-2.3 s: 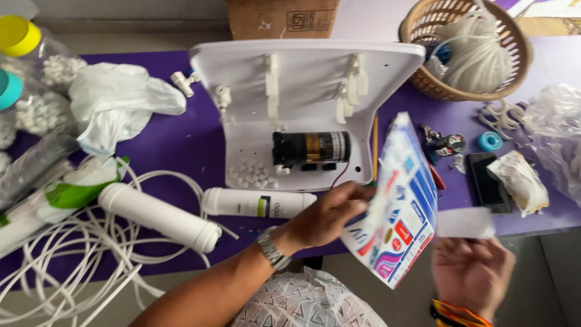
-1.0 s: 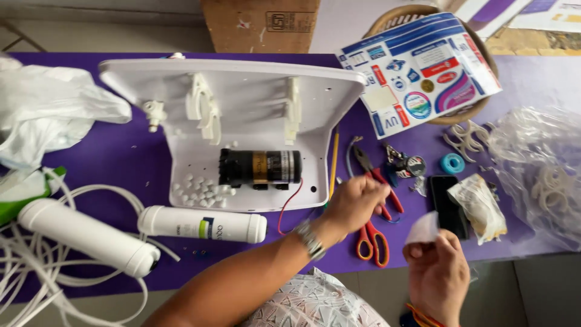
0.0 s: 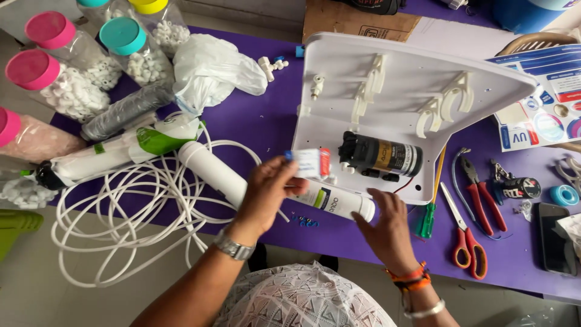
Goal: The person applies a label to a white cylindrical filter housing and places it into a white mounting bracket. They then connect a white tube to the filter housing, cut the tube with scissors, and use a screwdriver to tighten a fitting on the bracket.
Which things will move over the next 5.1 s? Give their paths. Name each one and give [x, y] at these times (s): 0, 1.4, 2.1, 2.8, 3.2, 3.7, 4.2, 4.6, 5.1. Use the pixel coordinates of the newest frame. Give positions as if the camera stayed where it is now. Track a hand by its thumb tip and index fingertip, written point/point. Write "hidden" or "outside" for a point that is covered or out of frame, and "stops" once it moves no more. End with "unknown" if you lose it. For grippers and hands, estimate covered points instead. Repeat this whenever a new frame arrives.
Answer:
small blue, white and red label: [310, 163] [270, 147] [271, 144] [270, 148] [293, 169] [303, 180] [306, 177] [313, 185] [319, 182]
left hand: [295, 165]/[304, 168] [263, 156]/[269, 153] [271, 158]/[272, 152] [269, 156]/[271, 156] [286, 172]/[291, 175] [296, 181]/[300, 183] [300, 178]/[303, 181] [307, 184]/[310, 188] [311, 180]/[316, 186]
right hand: [356, 215]/[371, 190] [410, 211]/[389, 202] [415, 192]/[384, 200] [384, 206]/[377, 206] [378, 198]/[368, 207] [372, 205]/[385, 198] [355, 210]/[364, 184] [353, 213]/[361, 186] [349, 198]/[354, 181]

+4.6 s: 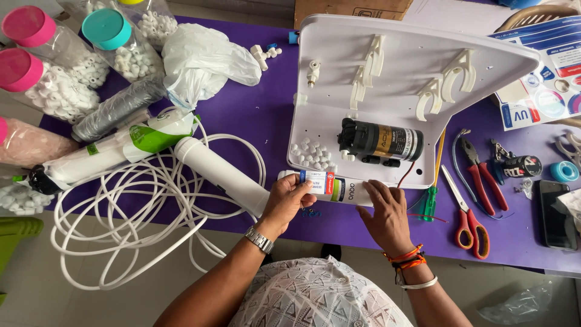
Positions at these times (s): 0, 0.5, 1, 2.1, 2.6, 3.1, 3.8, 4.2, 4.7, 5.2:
small blue, white and red label: [317, 183] [323, 179] [316, 163] [316, 172] [333, 167] [351, 183] [351, 178] [343, 180] stops
left hand: [311, 182]/[313, 186] [314, 178]/[319, 184] [307, 163]/[312, 169] [306, 170]/[310, 177] [310, 172]/[315, 172] [308, 176]/[309, 170] [306, 192]/[308, 178] [307, 190]/[311, 176] [308, 187]/[311, 173] [316, 172]/[314, 169]
right hand: [358, 209]/[366, 182] [354, 195]/[358, 178] [344, 200]/[349, 175] [332, 172]/[333, 172] [349, 166]/[352, 167] [368, 187]/[368, 187] [367, 180]/[368, 181] [359, 182]/[360, 185] stops

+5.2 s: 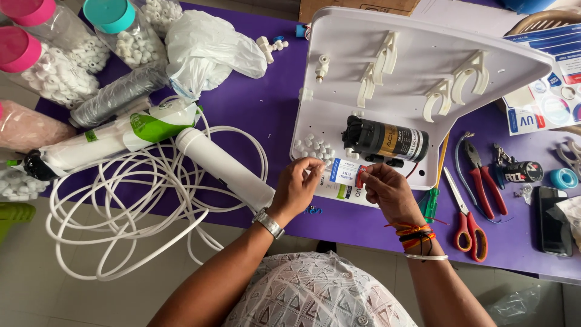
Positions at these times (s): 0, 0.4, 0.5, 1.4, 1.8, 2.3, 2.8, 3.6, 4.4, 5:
small blue, white and red label: [348, 174] [342, 175] [343, 174] [344, 162] [342, 164] [342, 168] [340, 176] [336, 178] stops
right hand: [365, 174]/[365, 177] [360, 176]/[360, 179] [359, 174]/[359, 177] [363, 164]/[362, 166] [360, 165]/[359, 167] [359, 169]/[359, 171] [356, 175]/[357, 178] [351, 176]/[353, 180] stops

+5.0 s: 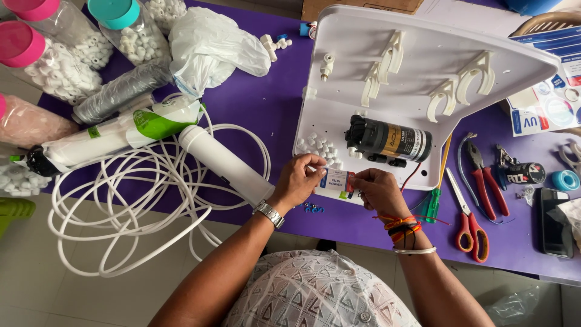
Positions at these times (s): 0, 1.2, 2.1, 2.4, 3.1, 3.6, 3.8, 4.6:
small blue, white and red label: [337, 180] [338, 185] [338, 185] [338, 188] [335, 190] [330, 188] [342, 184] [376, 156]
white cylindrical filter housing marked aqua: [340, 188] [342, 187] [343, 187] [343, 188] [340, 191] [336, 189] [349, 184] [378, 156]
left hand: [324, 170]/[324, 164] [328, 182]/[328, 173] [328, 188]/[331, 173] [328, 194]/[330, 175] [308, 191]/[310, 179] [289, 185]/[293, 164] [303, 192]/[302, 154] [337, 142]/[325, 133]
right hand: [352, 179]/[354, 183] [367, 177]/[366, 185] [343, 195]/[347, 178] [346, 198]/[349, 180] [345, 205]/[353, 179] [361, 215]/[369, 181] [375, 210]/[386, 178] [319, 184]/[354, 122]

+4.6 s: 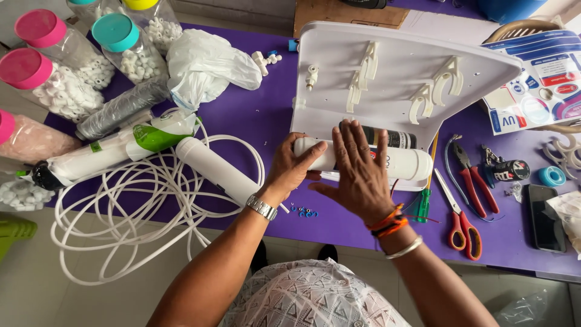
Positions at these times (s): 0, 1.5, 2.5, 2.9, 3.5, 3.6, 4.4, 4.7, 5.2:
small blue, white and red label: [361, 159] [393, 143] [383, 137] [380, 137] [387, 136] [389, 140] [387, 138] [387, 136] [393, 143]
white cylindrical filter housing marked aqua: [363, 159] [400, 138] [392, 132] [389, 129] [393, 127] [394, 130] [392, 130] [391, 130] [395, 138]
white mounting bracket casing with clips and black pump: [379, 102] [379, 102] [379, 102] [379, 102] [379, 102] [379, 102] [394, 111] [394, 111] [391, 115]
left hand: [324, 148]/[314, 141] [358, 135]/[349, 119] [350, 126]/[345, 108] [345, 127]/[340, 104] [381, 38]/[363, 19] [406, 28]/outside [394, 63]/[355, 55] [391, 69]/[354, 59] [394, 27]/[364, 66]
right hand: [310, 189]/[339, 129] [362, 196]/[358, 192] [311, 235]/[294, 250] [368, 146]/[357, 145] [378, 120]/[366, 120] [377, 123]/[368, 121] [375, 119]/[364, 122] [375, 117]/[357, 126] [388, 124]/[395, 140]

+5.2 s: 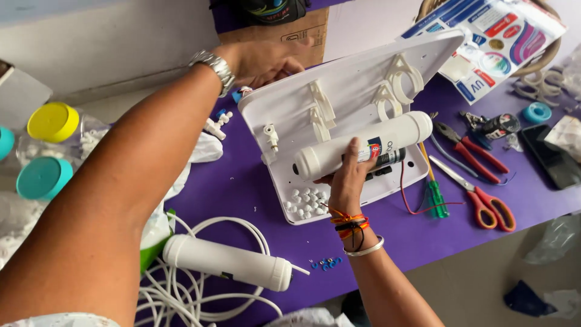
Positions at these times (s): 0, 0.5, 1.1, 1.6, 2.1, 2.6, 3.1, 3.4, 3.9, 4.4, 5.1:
small blue, white and red label: [365, 151] [357, 138] [359, 133] [350, 131] [338, 127] [350, 141] [380, 128] [390, 121] [410, 119] [438, 108] [398, 120]
white cylindrical filter housing marked aqua: [364, 145] [361, 141] [362, 144] [356, 145] [346, 141] [347, 150] [350, 145] [354, 139] [373, 140] [384, 134] [356, 135]
white mounting bracket casing with clips and black pump: [350, 125] [346, 116] [341, 124] [335, 121] [331, 119] [331, 132] [357, 133] [363, 124] [365, 127] [365, 134] [353, 132]
left hand: [311, 46]/[302, 89] [300, 58]/[308, 91] [262, 108]/[279, 131] [276, 84]/[299, 113] [290, 62]/[321, 97] [362, 15]/[368, 65] [435, 66]/[436, 1] [415, 66]/[393, 51] [396, 55]/[387, 85] [394, 61]/[386, 91] [399, 13]/[376, 5]
right hand: [351, 138]/[366, 145] [360, 143]/[390, 153] [358, 144]/[392, 150] [356, 139]/[385, 152] [356, 157]/[375, 154] [436, 121]/[423, 123] [414, 113]/[404, 120] [416, 109]/[405, 117] [430, 112]/[418, 110] [448, 97]/[446, 90] [413, 113]/[404, 97]

